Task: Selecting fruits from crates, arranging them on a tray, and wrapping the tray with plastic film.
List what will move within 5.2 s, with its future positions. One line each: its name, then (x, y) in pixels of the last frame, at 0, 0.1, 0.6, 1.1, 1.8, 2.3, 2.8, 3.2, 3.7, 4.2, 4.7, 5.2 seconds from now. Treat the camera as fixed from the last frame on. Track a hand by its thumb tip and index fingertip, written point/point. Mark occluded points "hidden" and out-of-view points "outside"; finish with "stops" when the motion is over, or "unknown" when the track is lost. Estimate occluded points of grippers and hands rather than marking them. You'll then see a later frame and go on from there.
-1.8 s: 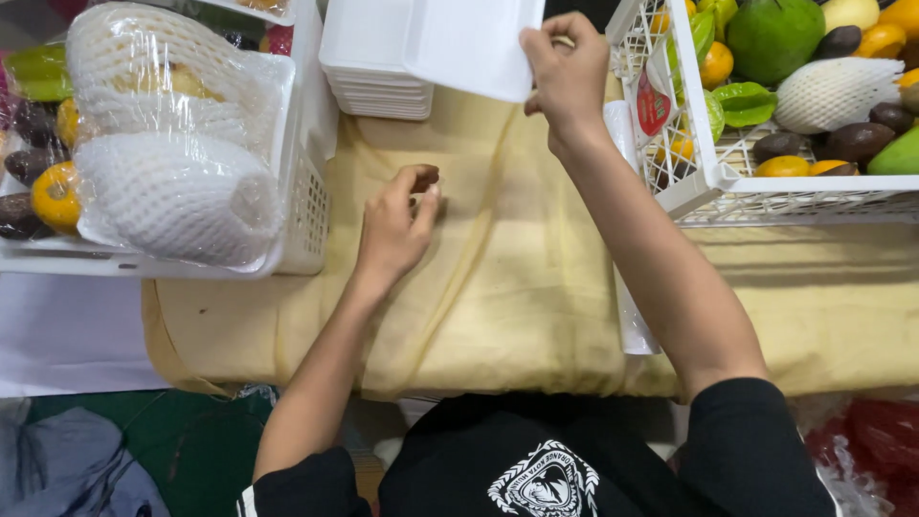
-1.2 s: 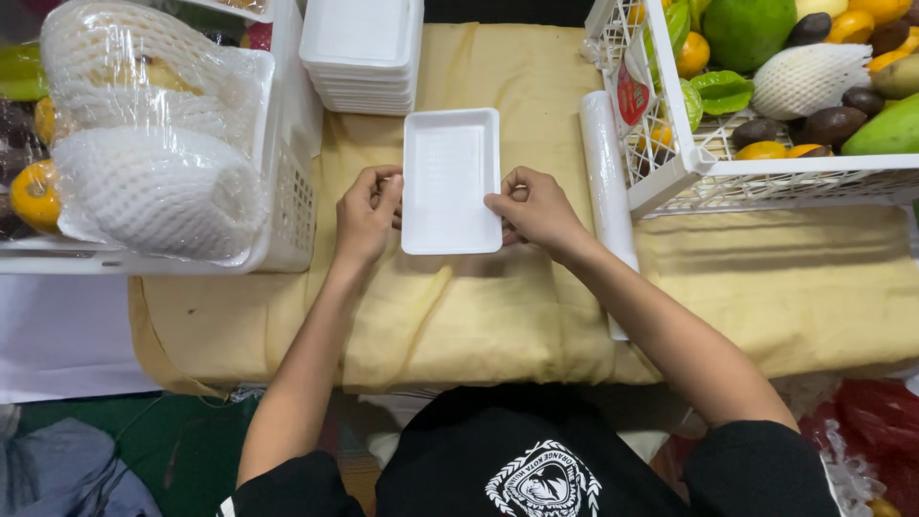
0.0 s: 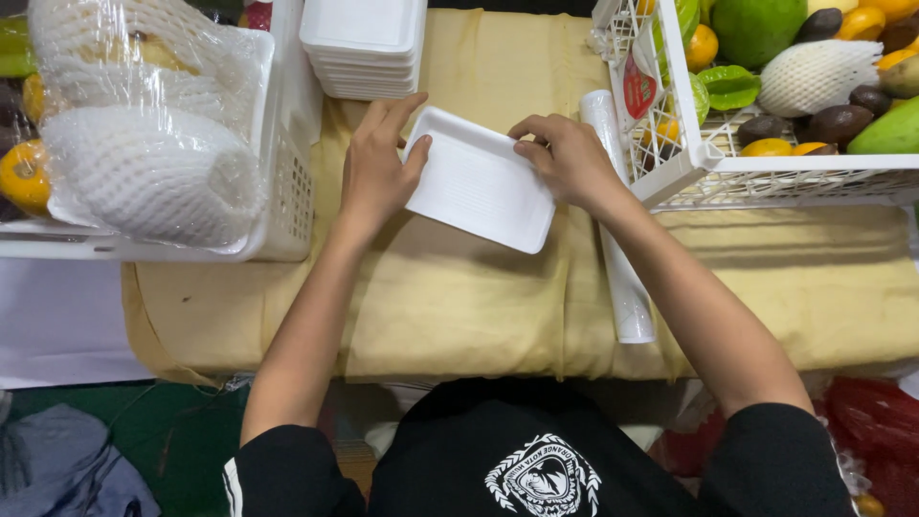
green starfruit: (681, 20) (681, 20) (681, 20) (681, 20) (681, 18) outside (592, 42) (480, 131) (445, 172) (438, 182) stops
left hand: (423, 140)/(424, 96) (421, 147)/(426, 113) (414, 162)/(417, 140) (426, 154)/(425, 131) (609, 107)/(610, 89) (643, 24)/outside (569, 46)/(568, 15) (463, 133)/(454, 108) (429, 173)/(424, 151) (423, 185)/(418, 166) (418, 191)/(415, 171) (409, 181)/(403, 160)
right hand: (522, 147)/(513, 141) (511, 136)/(502, 135) (503, 140)/(499, 123) outside (680, 42)/(679, 45) outside (612, 45)/(623, 54) (503, 139)/(506, 125) (471, 170)/(466, 164) (463, 176)/(457, 172) (464, 184)/(456, 177) outside

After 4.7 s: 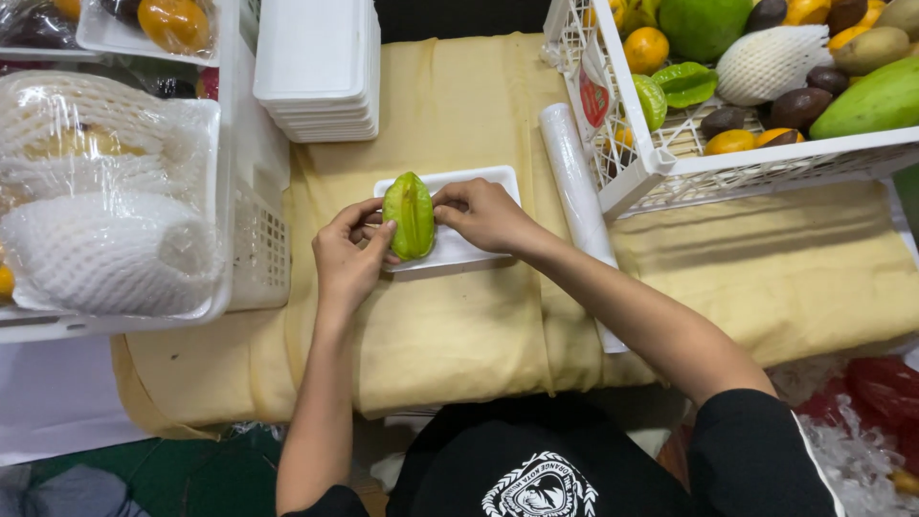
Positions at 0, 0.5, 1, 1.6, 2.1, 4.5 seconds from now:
round orange: (646, 49) (645, 48) (644, 48) (652, 38) (524, 127) (457, 200)
left hand: (390, 225)/(385, 205) (379, 218)/(370, 197) (438, 212)/(422, 166) (432, 213)/(410, 171) (421, 211)/(408, 167) (422, 212)/(413, 177)
right hand: (435, 212)/(428, 206) (622, 13)/(607, 11) (637, 49)/(656, 2) (637, 49)/(683, 7) (519, 151)/(548, 75) (768, 16)/(741, 9)

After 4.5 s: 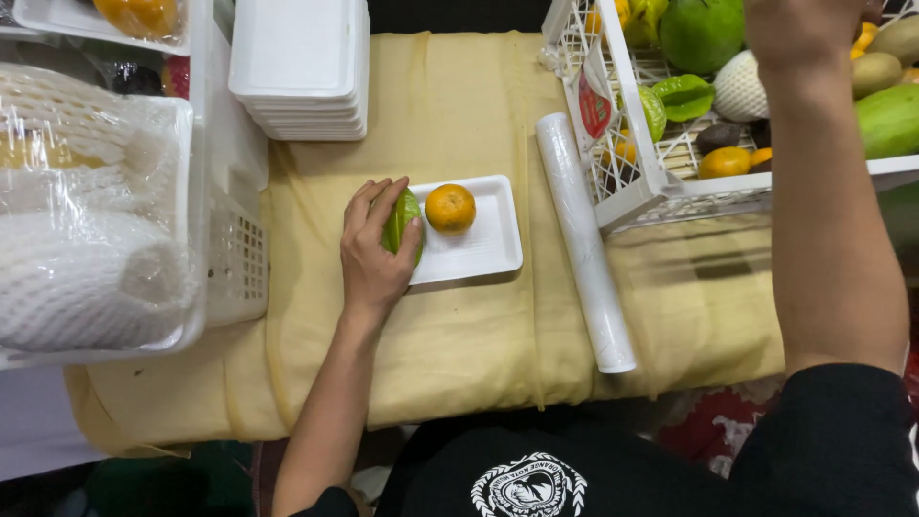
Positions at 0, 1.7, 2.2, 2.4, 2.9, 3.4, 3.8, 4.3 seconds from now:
dark brown snake fruit: hidden (493, 257) (494, 253) (490, 257) (489, 265) (482, 272) (482, 270) (481, 278)
brown kiwi: (873, 75) (873, 75) (868, 73) (873, 56) (643, 197) (506, 215) stops
left hand: (413, 220)/(403, 182) (444, 250)/(446, 251) (444, 248)/(446, 251) (443, 250)/(445, 250) (463, 261)/(456, 243) (466, 270)/(455, 243) (463, 271)/(454, 243) (455, 270)/(452, 247)

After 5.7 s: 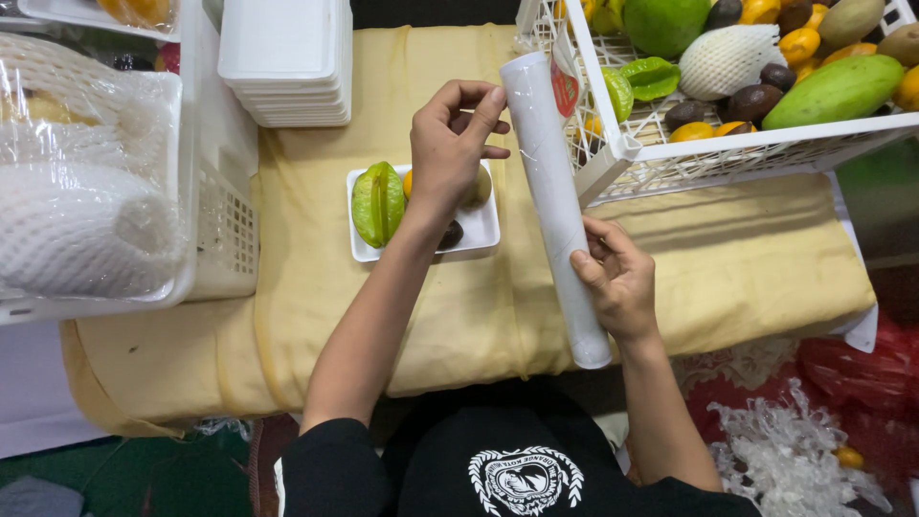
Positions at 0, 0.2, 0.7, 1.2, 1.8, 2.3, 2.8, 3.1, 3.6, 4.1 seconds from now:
roll of plastic film: (556, 210) (555, 207) (556, 202) (550, 193) (547, 170) (543, 171) (568, 171) (559, 173) (538, 174) (532, 168)
left hand: (501, 94)/(501, 99) (511, 91)/(509, 94) (509, 85)/(509, 93) (477, 83)/(477, 97) (490, 122)/(503, 104) (502, 107)/(503, 109) (492, 87)/(496, 83) (502, 94)/(507, 106) (461, 87)/(464, 105) (462, 91)/(463, 106)
right hand: (577, 253)/(578, 220) (571, 251)/(579, 218) (559, 248)/(577, 213) (544, 248)/(583, 191) (542, 233)/(559, 175) (536, 235)/(566, 181) (559, 232)/(582, 181) (550, 235)/(578, 183) (546, 239)/(569, 179) (534, 236)/(572, 176)

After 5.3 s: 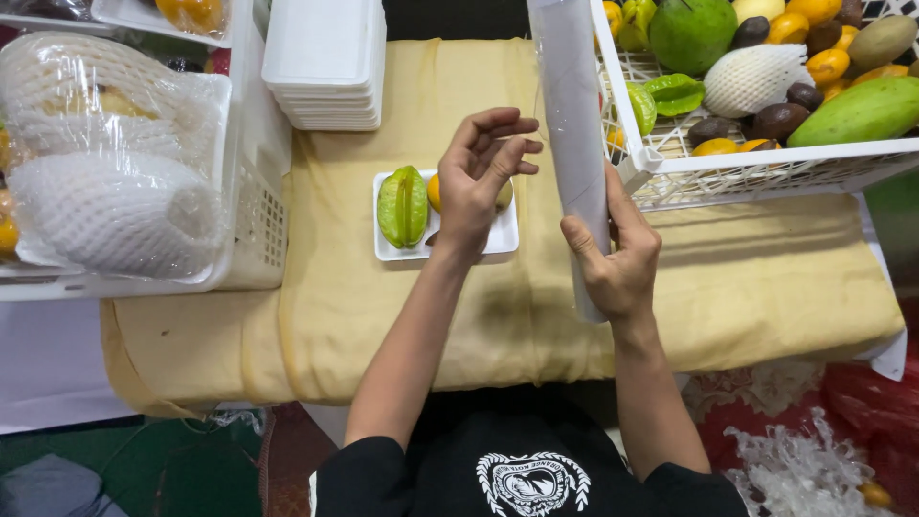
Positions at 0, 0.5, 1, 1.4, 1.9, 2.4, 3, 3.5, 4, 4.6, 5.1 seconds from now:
roll of plastic film: (577, 151) (575, 155) (576, 159) (572, 161) (580, 147) (578, 148) (575, 151) (584, 144) (593, 142) stops
left hand: (521, 139)/(513, 114) (542, 138)/(539, 131) (550, 137)/(539, 121) (535, 127)/(538, 130) (522, 121)/(528, 133) (549, 139)/(548, 150) (532, 139)/(527, 133) (555, 169)/(553, 163) (542, 169)/(550, 177) (560, 176)/(568, 157) (545, 170)/(550, 176)
right hand: (568, 217)/(608, 160) (563, 220)/(599, 167) (582, 209)/(597, 169) (575, 214)/(599, 167) (583, 201)/(614, 151) (574, 200)/(599, 164) (577, 184)/(581, 147) (606, 168)/(586, 137) (612, 165)/(605, 131) (623, 152)/(613, 113) (618, 156)/(607, 117)

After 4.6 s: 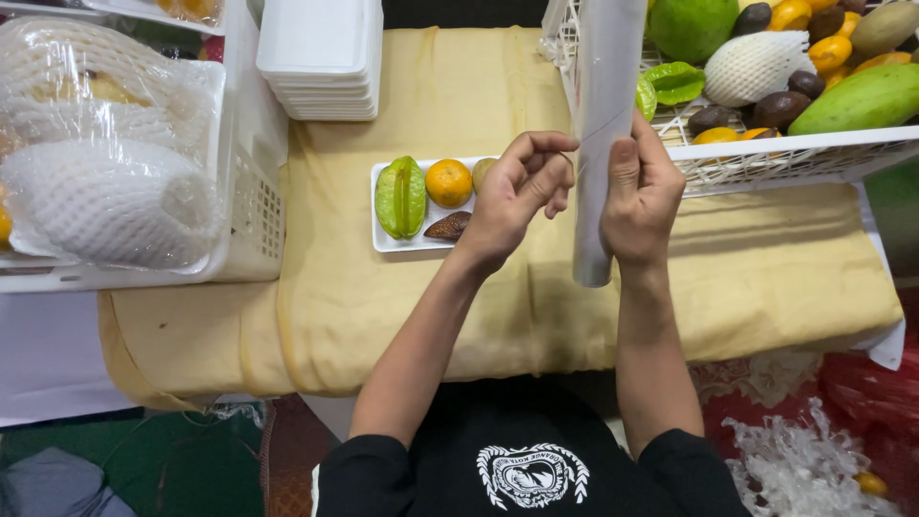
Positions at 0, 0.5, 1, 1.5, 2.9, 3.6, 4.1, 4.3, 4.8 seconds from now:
roll of plastic film: (603, 126) (599, 128) (597, 124) (599, 134) (594, 136) (613, 116) (615, 118) (617, 114) (612, 122)
left hand: (561, 164)/(570, 145) (546, 157)/(551, 164) (561, 156)/(563, 160) (573, 160)/(564, 168) (590, 178)/(561, 167) (578, 168)/(578, 149) (583, 173)/(552, 128) (580, 171)/(574, 141) (574, 167)/(571, 145)
right hand: (626, 139)/(616, 99) (620, 142)/(610, 103) (611, 136)/(611, 92) (633, 112)/(598, 130) (606, 129)/(564, 120) (653, 118)/(614, 108) (664, 115)/(625, 104) (664, 114)/(629, 96) (668, 116)/(632, 91)

